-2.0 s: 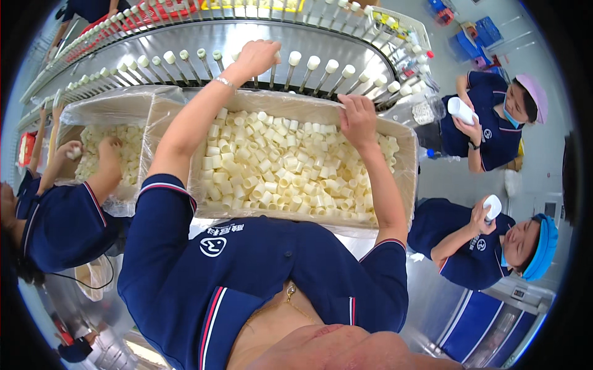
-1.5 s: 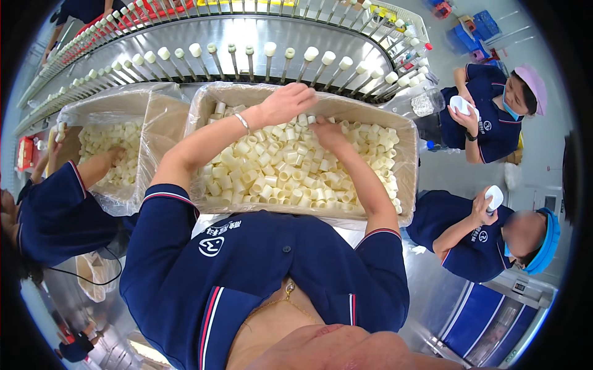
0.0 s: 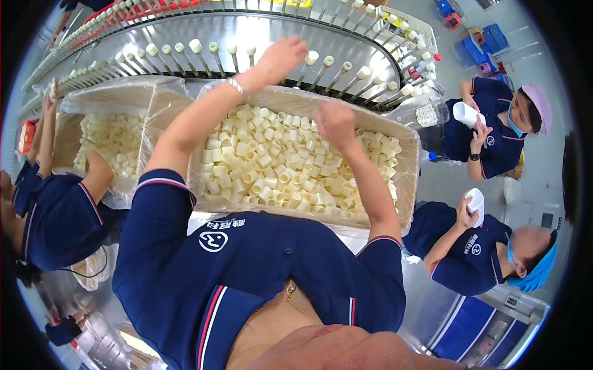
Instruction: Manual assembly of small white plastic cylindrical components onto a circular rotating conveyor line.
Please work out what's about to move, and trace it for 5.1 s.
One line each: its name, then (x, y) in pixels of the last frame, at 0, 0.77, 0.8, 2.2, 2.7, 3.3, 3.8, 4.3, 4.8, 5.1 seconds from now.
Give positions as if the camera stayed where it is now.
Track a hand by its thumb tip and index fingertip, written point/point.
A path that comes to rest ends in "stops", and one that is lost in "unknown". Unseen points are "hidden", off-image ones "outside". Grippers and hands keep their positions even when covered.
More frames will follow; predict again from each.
white plastic cap: hidden hidden hidden (261, 39) (332, 58) hidden hidden hidden hidden hidden
white plastic cap: hidden hidden hidden hidden hidden hidden (302, 117) (257, 46) (296, 53) hidden
white plastic cap: hidden hidden hidden hidden hidden hidden hidden (316, 103) (339, 80) (353, 67)
left hand: (292, 67)/(297, 60) (261, 120)/(264, 109) (262, 119)/(266, 108) (267, 42)/(265, 29) (315, 62)/(312, 51) (291, 131)/(285, 123) (303, 125)/(310, 110) (254, 42)/(250, 35) (271, 50)/(269, 40) (296, 59)/(297, 48)
right hand: (316, 109)/(323, 105) (297, 90)/(300, 81) (297, 81)/(300, 72) (344, 154)/(350, 136) (351, 145)/(355, 137) (350, 136)/(356, 131) (334, 131)/(342, 123) (313, 104)/(319, 95) (322, 71)/(330, 63) (341, 78)/(349, 73)

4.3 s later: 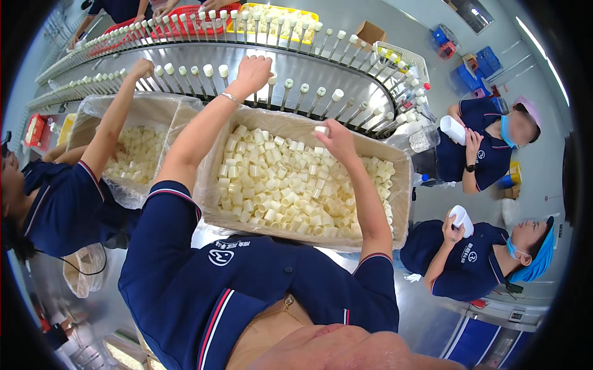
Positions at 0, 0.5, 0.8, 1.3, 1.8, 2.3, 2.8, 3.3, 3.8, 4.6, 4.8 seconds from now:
white plastic cap: (271, 79) (304, 87) hidden hidden hidden hidden hidden hidden hidden hidden hidden
white plastic cap: (321, 132) (341, 112) (353, 100) hidden hidden hidden hidden hidden hidden hidden hidden
white plastic cap: hidden hidden hidden hidden (306, 150) (303, 94) hidden hidden hidden hidden hidden
white plastic cap: hidden hidden hidden hidden (346, 138) (326, 91) (366, 105) hidden hidden hidden hidden
left hand: (269, 75)/(266, 67) (283, 83)/(282, 74) (304, 92)/(305, 83) (304, 165)/(314, 161) (312, 155)/(312, 147) (306, 101)/(307, 89) (336, 101)/(337, 95) (315, 157)/(319, 150) (316, 155)/(321, 146) (322, 95)/(323, 87) (330, 102)/(330, 93)
right hand: (318, 133)/(323, 125) (326, 105)/(334, 97) (343, 110)/(350, 105) (330, 167)/(334, 161) (342, 144)/(343, 130) (325, 95)/(328, 90) (346, 139)/(349, 136) (333, 161)/(339, 155) (340, 106)/(347, 98) (361, 133)/(365, 121) (339, 155)/(344, 152)

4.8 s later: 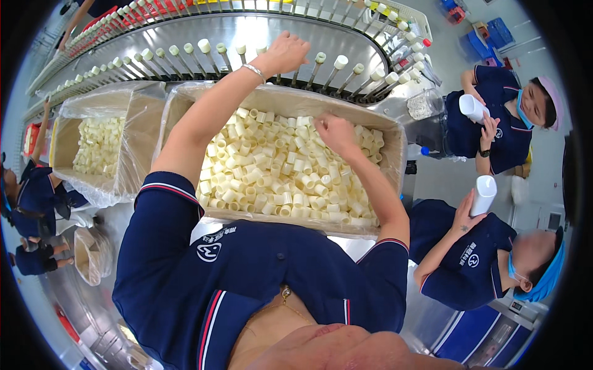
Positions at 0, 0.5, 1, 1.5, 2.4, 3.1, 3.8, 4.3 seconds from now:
white plastic cap: hidden (304, 125) (297, 52) (315, 55) hidden hidden hidden hidden
white plastic cap: hidden hidden hidden hidden (273, 56) (256, 48) (313, 55) hidden
white plastic cap: hidden hidden hidden hidden (291, 127) (338, 61) hidden hidden
left hand: (300, 62)/(300, 52) (276, 128)/(281, 125) (267, 128)/(271, 119) (265, 54)/(261, 42) (282, 65)/(279, 52) (258, 50)/(253, 40) (261, 130)/(265, 125) (262, 123)/(268, 116)
right hand: (315, 123)/(322, 120) (298, 128)/(306, 124) (299, 57)/(307, 49) (314, 99)/(316, 88) (289, 132)/(296, 123) (333, 65)/(343, 56) (290, 124)/(298, 124) (294, 125)/(295, 114)

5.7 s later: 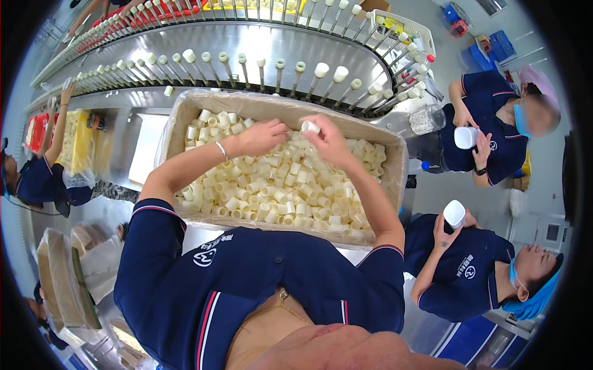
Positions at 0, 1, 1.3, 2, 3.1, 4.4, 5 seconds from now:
white plastic cap: hidden hidden hidden hidden (274, 153) (274, 56) hidden
left hand: (275, 142)/(290, 135) (266, 145)/(274, 143) (265, 153)/(274, 150) (318, 71)/(317, 61) (270, 159)/(279, 153) (280, 66)/(279, 53) (302, 147)/(308, 142)
right hand: (304, 134)/(306, 124) (338, 144)/(341, 141) (341, 145)/(341, 140) (345, 145)/(347, 141) (307, 71)/(318, 66) (311, 76)/(322, 74) (316, 140)/(323, 141)

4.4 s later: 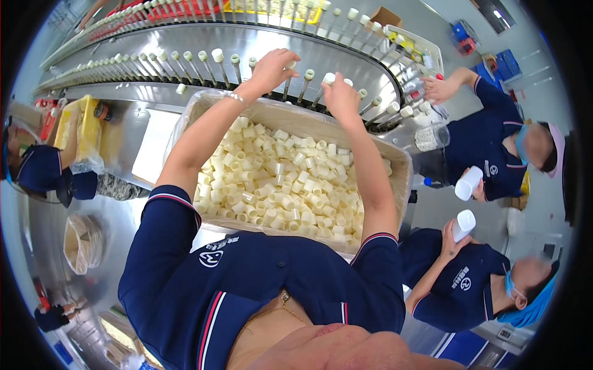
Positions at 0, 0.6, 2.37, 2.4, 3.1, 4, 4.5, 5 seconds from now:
left hand: (296, 75)/(295, 62) (309, 156)/(315, 151) (309, 163)/(319, 161) (309, 162)/(318, 160) (304, 155)/(312, 143) (342, 93)/(343, 83) (273, 214)/(290, 211) (277, 139)/(288, 137)
right hand: (325, 86)/(334, 85) (323, 150)/(329, 151) (333, 160)/(334, 154) (331, 161)/(333, 154) (334, 124)/(336, 116) (332, 169)/(329, 147) (309, 203)/(298, 192) (307, 150)/(306, 134)

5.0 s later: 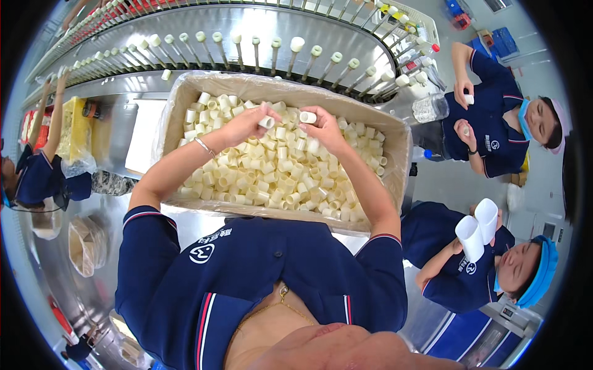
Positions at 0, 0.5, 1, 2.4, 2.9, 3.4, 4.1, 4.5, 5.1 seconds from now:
white plastic cap: (267, 122) (272, 79) hidden hidden hidden hidden hidden hidden hidden
white plastic cap: (308, 117) (317, 59) (354, 56) hidden hidden hidden hidden hidden hidden
white plastic cap: hidden hidden hidden (281, 40) (336, 56) hidden hidden hidden hidden
left hand: (270, 116)/(282, 114) (278, 85)/(277, 76) (297, 50)/(299, 42) (283, 44)/(282, 32) (292, 119)/(307, 113) (282, 124)/(290, 117) (287, 44)/(289, 33) (312, 57)/(323, 45) (297, 139)/(308, 126)
right hand: (303, 125)/(300, 110) (313, 66)/(319, 58) (343, 62)/(355, 61) (334, 54)/(347, 53) (325, 117)/(325, 111) (327, 131)/(328, 126) (347, 133)/(347, 127) (331, 76)/(339, 65) (343, 92)/(347, 87)

